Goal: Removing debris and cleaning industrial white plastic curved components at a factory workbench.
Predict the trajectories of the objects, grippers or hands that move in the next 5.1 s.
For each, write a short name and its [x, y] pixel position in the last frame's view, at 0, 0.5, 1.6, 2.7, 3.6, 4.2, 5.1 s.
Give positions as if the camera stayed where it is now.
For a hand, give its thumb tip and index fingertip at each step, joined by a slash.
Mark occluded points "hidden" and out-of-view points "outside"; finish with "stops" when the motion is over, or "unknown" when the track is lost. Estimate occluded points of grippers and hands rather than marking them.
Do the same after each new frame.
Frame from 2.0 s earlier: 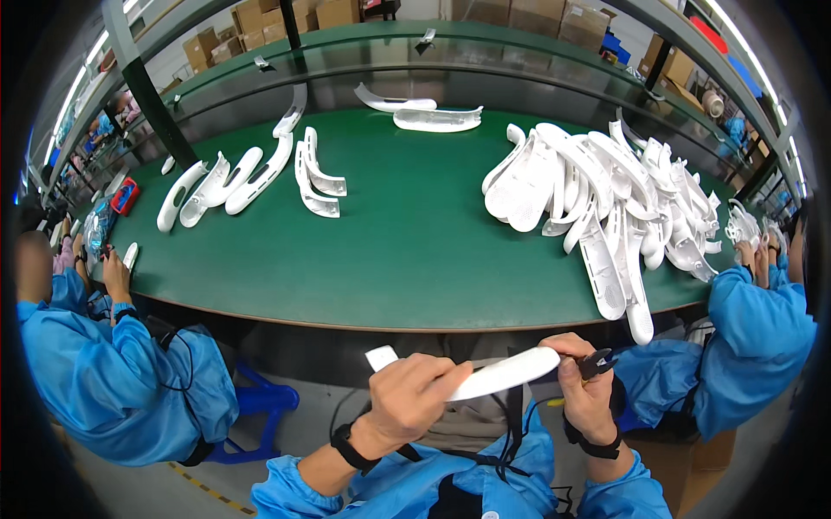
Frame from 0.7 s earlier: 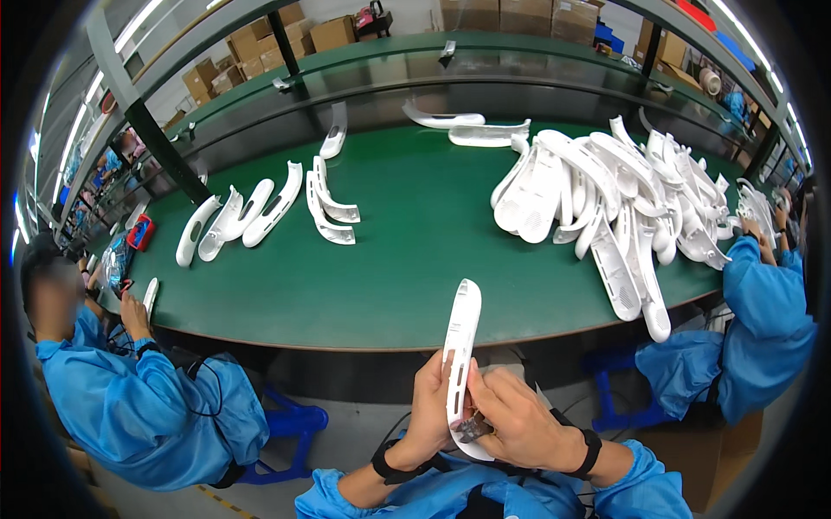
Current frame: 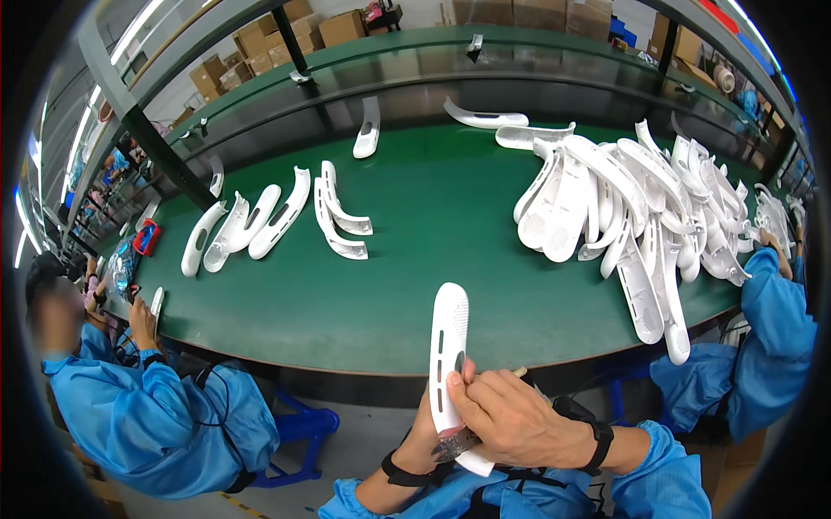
white curved plastic shell with oval panel: [449, 374] [507, 381] [506, 354] [512, 333] [515, 80] [557, 88] [557, 88]
white curved plastic shell with grille: [484, 119] [484, 119] [484, 119] [484, 119] [484, 119] [625, 114] [460, 59]
yellow-handled cutting pliers: [460, 441] [524, 424] [607, 342] [605, 348] [591, 358] [589, 343] [587, 322]
left hand: [461, 372]/[469, 359] [517, 380]/[516, 376] [398, 377]/[412, 333] [478, 337]/[477, 326] [467, 105]/[468, 94] [592, 128]/[588, 115] [388, 33]/[378, 26]
right hand: [469, 425]/[449, 378] [519, 417]/[508, 365] [573, 354]/[561, 344] [579, 354]/[580, 327] [569, 358]/[585, 330] [609, 319]/[611, 293] [562, 328]/[580, 287]

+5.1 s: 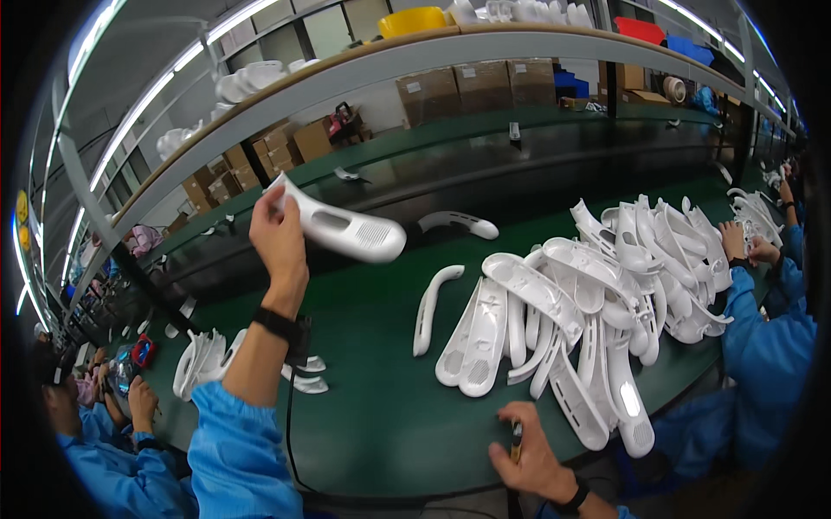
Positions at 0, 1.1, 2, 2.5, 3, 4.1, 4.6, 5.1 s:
white curved plastic shell with grille: [338, 228] [351, 368] [341, 356] [351, 412] [373, 450] [432, 486] [415, 486] [421, 487]
yellow-handled cutting pliers: [517, 441] [544, 427] [578, 470] hidden hidden [444, 469] [439, 451] [433, 458]
white curved plastic shell: [428, 302] [448, 296] [433, 332] stops
left hand: [292, 198]/[286, 189] [452, 338]/[441, 336] [388, 397]/[358, 366] [350, 452]/[332, 420] [379, 478]/[370, 449] [430, 495]/[438, 489] [418, 489]/[431, 494] [424, 493]/[434, 496]
right hand: [492, 449]/[505, 412] [512, 429]/[512, 426] [583, 477]/[545, 466] unknown

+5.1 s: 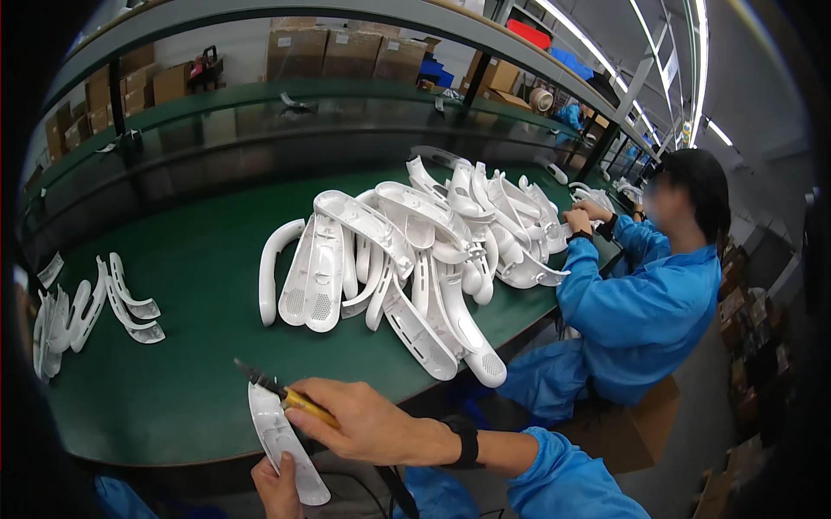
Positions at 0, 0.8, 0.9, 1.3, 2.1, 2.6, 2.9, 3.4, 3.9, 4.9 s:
white curved plastic shell with grille: [283, 444] [288, 444] [297, 446] [299, 439] [310, 437] [312, 432] [310, 430] [311, 427] [301, 433] [283, 429]
yellow-handled cutting pliers: [286, 394] [291, 416] [315, 422] [326, 389] [339, 431] [319, 432] stops
left hand: [288, 450]/[299, 454] [288, 451]/[301, 449] [296, 451]/[309, 447] [301, 442]/[322, 446] [308, 444]/[318, 451] [307, 443]/[323, 449] [304, 442]/[319, 453] [303, 445]/[313, 447] [301, 442]/[316, 451] [283, 444]/[295, 438]
right hand: [292, 417]/[297, 395] [290, 439]/[290, 412] [298, 434]/[302, 408] [317, 424]/[322, 408] [364, 439]/[340, 410] [340, 427]/[323, 407] [341, 428]/[321, 407] [342, 426]/[329, 406] [337, 429]/[351, 416] [326, 441]/[342, 418]

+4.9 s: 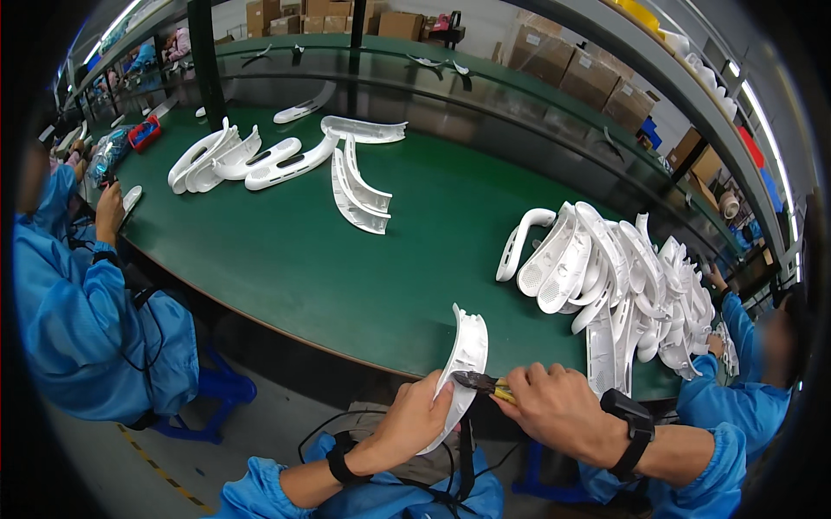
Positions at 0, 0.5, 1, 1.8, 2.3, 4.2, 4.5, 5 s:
white curved plastic shell with grille: [464, 371] [458, 367] [446, 383] [467, 363] [435, 351] [441, 353] [437, 351] [424, 343]
yellow-handled cutting pliers: [493, 387] [487, 395] [525, 396] [529, 401] [485, 392] [484, 392] [476, 392] [444, 392]
left hand: [451, 383]/[456, 384] [448, 387]/[445, 390] [444, 378]/[459, 381] [446, 405]/[437, 374] [438, 385]/[439, 370] [437, 389]/[438, 375] [433, 388]/[435, 375] [425, 384]/[422, 359]
right hand: [499, 399]/[526, 387] [483, 418]/[498, 409] [517, 417]/[542, 392] [520, 416]/[540, 401] [487, 412]/[514, 389] [490, 411]/[515, 388] [484, 411]/[508, 396] [446, 401]/[455, 417]

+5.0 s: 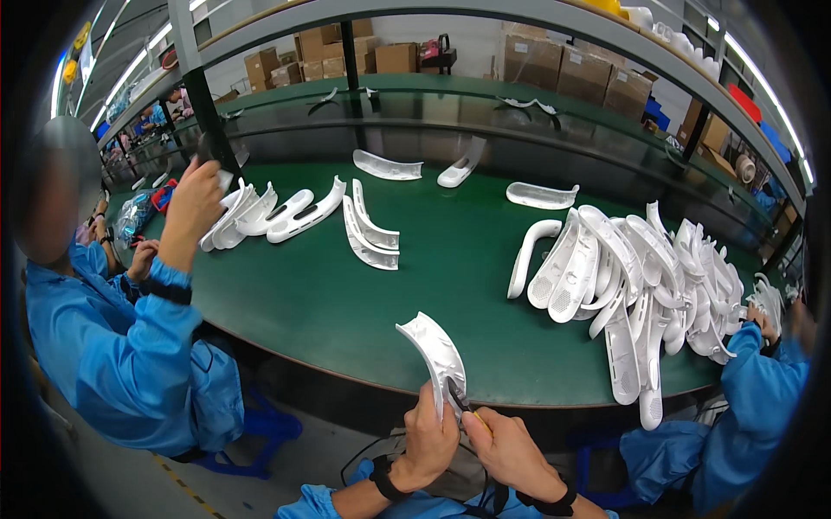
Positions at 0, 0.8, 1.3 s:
white curved plastic shell with grille: [443, 365] [462, 383] [480, 382]
yellow-handled cutting pliers: [465, 409] [545, 407] [542, 415]
left hand: [447, 403]/[442, 380] [453, 418]/[447, 415] [469, 404]/[457, 417]
right hand: [465, 417]/[478, 432] [558, 418]/[524, 413] [511, 410]/[515, 395]

